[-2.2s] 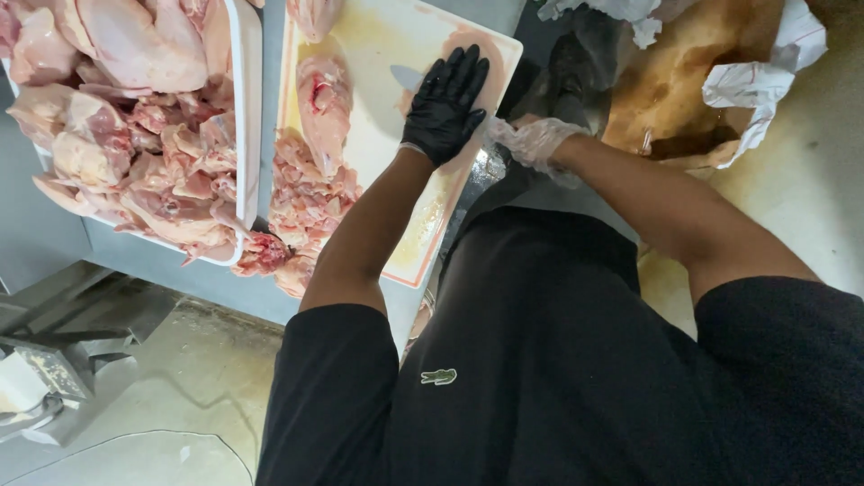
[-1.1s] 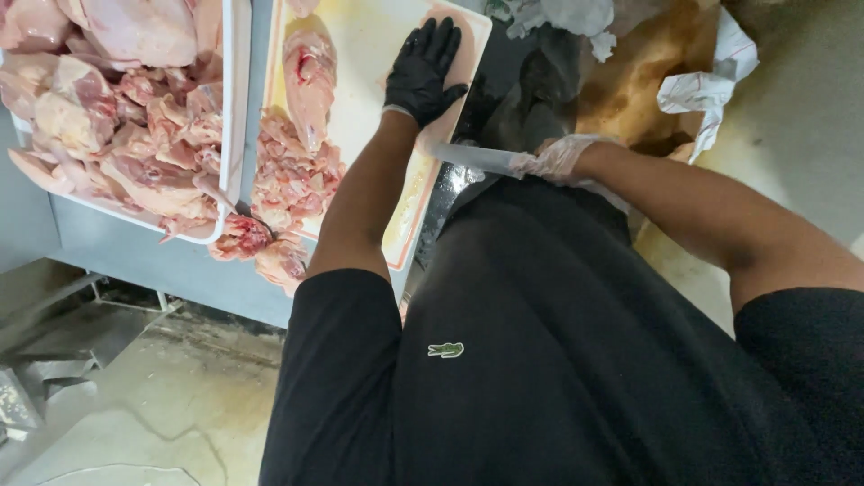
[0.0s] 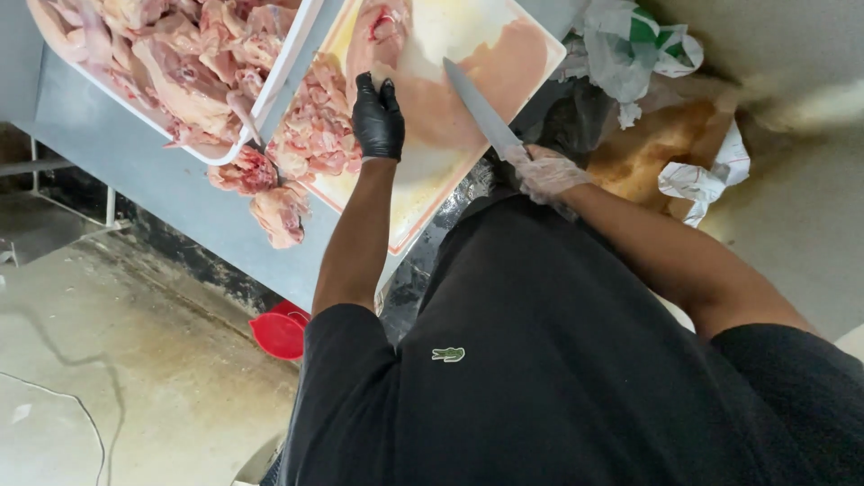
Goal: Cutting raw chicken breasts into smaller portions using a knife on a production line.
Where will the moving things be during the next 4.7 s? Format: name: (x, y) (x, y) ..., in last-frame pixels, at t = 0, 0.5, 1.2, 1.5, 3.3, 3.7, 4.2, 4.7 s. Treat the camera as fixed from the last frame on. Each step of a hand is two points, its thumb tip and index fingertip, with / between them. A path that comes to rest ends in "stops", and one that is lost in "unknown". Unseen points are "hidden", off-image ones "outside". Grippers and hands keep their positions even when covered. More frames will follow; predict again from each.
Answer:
large kitchen knife: (494, 128) (511, 203) (627, 84) (680, 39) (548, 137) (564, 93) (609, 29) outside
thin chicken breast slice: (423, 111) (361, 99) outside outside stops
thin chicken breast slice: (508, 73) (508, 73) (508, 73) (508, 73) (508, 73) (508, 73) (508, 73) (527, 101)
left hand: (383, 82)/(376, 79) (339, 80)/(331, 75) outside (497, 3)/outside (475, 38)/(477, 35) (334, 97)/(332, 93) (495, 74)/(499, 30) (549, 104)/(561, 88)
right hand: (511, 154)/(515, 158) (532, 218)/(541, 218) (639, 119)/(644, 127) (687, 74)/(690, 85) (615, 150)/(588, 148) (592, 114)/(584, 126) (621, 60)/(634, 64) (666, 50)/(675, 58)

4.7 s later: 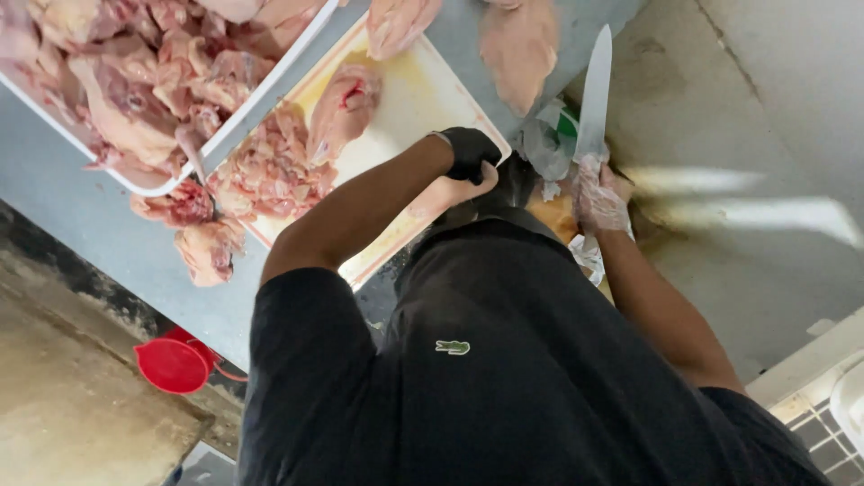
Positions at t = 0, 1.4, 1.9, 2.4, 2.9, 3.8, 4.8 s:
large kitchen knife: (593, 124) (613, 37) (596, 52) (589, 85) (572, 63) (496, 115) (471, 152)
thin chicken breast slice: (520, 51) (518, 95) (437, 66) hidden hidden hidden hidden
thin chicken breast slice: (459, 189) (514, 80) (431, 48) hidden hidden hidden hidden
thick raw chicken breast: (343, 111) (343, 111) (343, 111) (343, 111) (348, 89) (388, 139) (353, 180)
left hand: (478, 183)/(489, 170) (497, 88)/(503, 44) (387, 74)/(367, 22) outside (373, 121)/(325, 81) (424, 151)/(402, 149) (416, 157)/(417, 138)
right hand: (571, 162)/(578, 167) (620, 72)/(619, 67) (597, 83)/(603, 83) (596, 134)/(597, 116) (584, 88)/(596, 87) (543, 166)/(539, 145) (488, 178)/(493, 176)

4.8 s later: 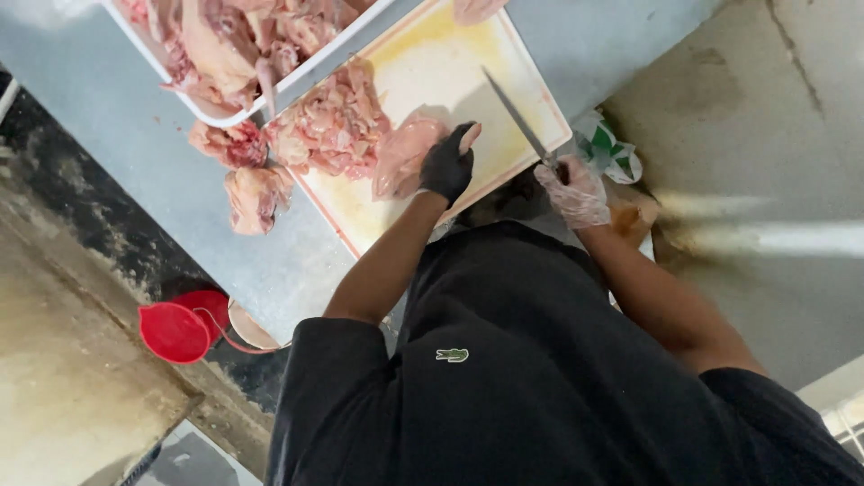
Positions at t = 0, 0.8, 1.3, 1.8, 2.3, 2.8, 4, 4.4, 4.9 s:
large kitchen knife: (532, 138) (526, 160) (516, 137) (514, 154) (513, 178) (514, 192) (518, 173) (519, 178) (511, 175)
small chicken tenderloin: (468, 138) (496, 109) stops
left hand: (477, 137)/(479, 119) (508, 115)/(499, 79) (505, 114)/(499, 79) (503, 115)/(498, 79) (500, 116)/(496, 79) (498, 111)/(497, 77) (501, 114)/(487, 108) (496, 111)/(488, 106) (488, 109)/(481, 105)
right hand: (546, 166)/(550, 165) (539, 181)/(530, 191) (526, 161)/(517, 168) (529, 169)/(518, 181) (527, 191)/(517, 214) (530, 208)/(522, 224) (530, 201)/(526, 195) (528, 203)/(527, 208) (522, 199)/(518, 200)

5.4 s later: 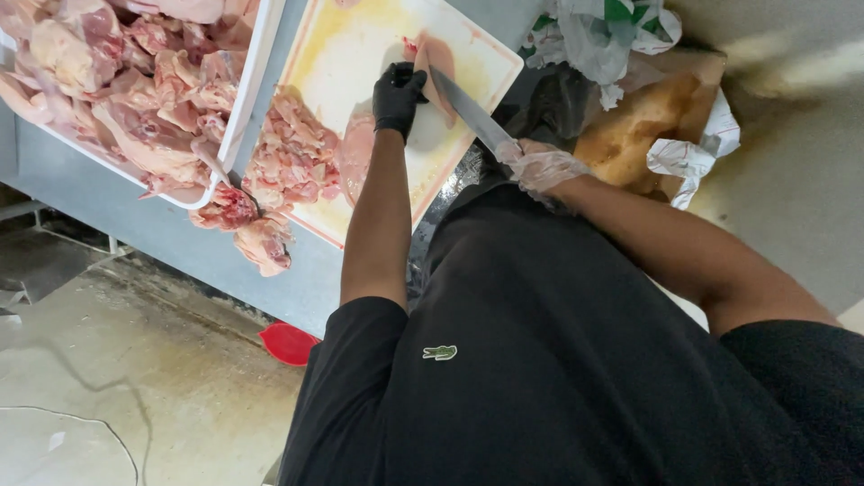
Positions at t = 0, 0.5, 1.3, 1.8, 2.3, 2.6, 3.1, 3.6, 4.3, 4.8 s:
large kitchen knife: (486, 128) (503, 111) (481, 102) (491, 130) (529, 50) (555, 36) (584, 7) (577, 16) (521, 103) (508, 109)
thick raw chicken breast: (355, 157) (355, 157) (355, 157) (355, 157) (355, 157) (355, 157) (355, 157) (360, 149) (421, 109) (436, 85)
small chicken tenderloin: (436, 76) (445, 76) (453, 64) (438, 75) (434, 66) (459, 49) outside outside stops
left hand: (423, 72)/(418, 68) (428, 65)/(419, 43) (435, 66)/(430, 58) (288, 141)/(284, 129) (456, 81)/(422, 71) (462, 37)/(455, 44) outside (398, 154)/(366, 124) (451, 155)/(417, 120) (463, 115)/(448, 74)
right hand: (507, 161)/(510, 153) (523, 140)/(536, 136) (510, 120)/(514, 133) (515, 154)/(529, 155) (536, 92)/(552, 82) (568, 73)/(576, 77) (601, 51)/(615, 49) (581, 70)/(600, 59) (545, 129)/(548, 129) (529, 128)/(535, 136)

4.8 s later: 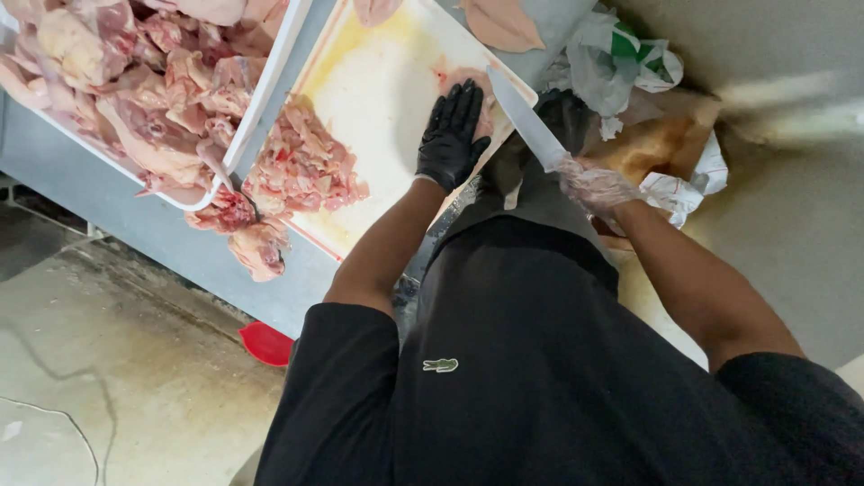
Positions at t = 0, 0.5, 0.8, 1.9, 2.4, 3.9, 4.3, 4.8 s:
large kitchen knife: (537, 135) (524, 126) (504, 108) (489, 163) (487, 182) (502, 101) (495, 110) (463, 132)
left hand: (488, 134)/(478, 92) (488, 132)/(480, 93) (491, 133)/(483, 91) (490, 131)/(490, 91) (483, 114)/(487, 75) (487, 135)/(482, 91) stops
right hand: (558, 157)/(560, 163) (541, 133)/(545, 147) (518, 126)/(523, 140) (515, 171)/(518, 177) (513, 199)/(518, 205) (517, 116)/(520, 141) (511, 123)/(521, 151) (496, 156)/(498, 163)

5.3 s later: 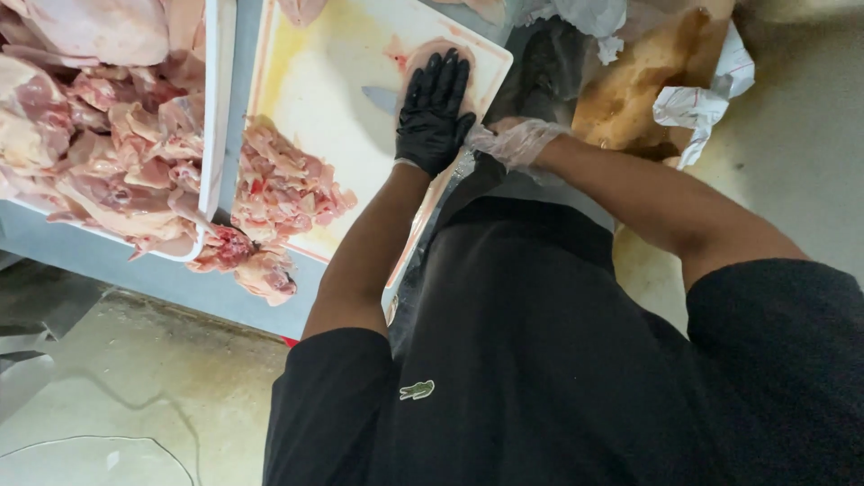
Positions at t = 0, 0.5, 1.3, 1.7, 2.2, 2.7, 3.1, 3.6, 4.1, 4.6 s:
large kitchen knife: (445, 124) (461, 158) (563, 95) (533, 117) (510, 114) (499, 105) (481, 108) (465, 119) (455, 134) (441, 141)
thin chicken breast slice: hidden hidden (447, 72) (469, 28) (466, 4) (466, 4) (466, 4) hidden hidden hidden
left hand: (470, 109)/(461, 63) (474, 112)/(465, 64) (440, 108)/(439, 102) outside (470, 127)/(451, 75) (468, 126)/(453, 78) (468, 125)/(453, 78) (463, 125)/(450, 78) (468, 113)/(458, 68) (476, 117)/(464, 70)
right hand: (484, 145)/(487, 147) (474, 167)/(488, 177) (592, 130)/(589, 141) (548, 140)/(553, 160) (532, 137)/(540, 154) (517, 123)/(530, 129) (506, 120)/(515, 131) (487, 136)/(502, 149) (498, 145)/(500, 153) (479, 160)/(480, 166)

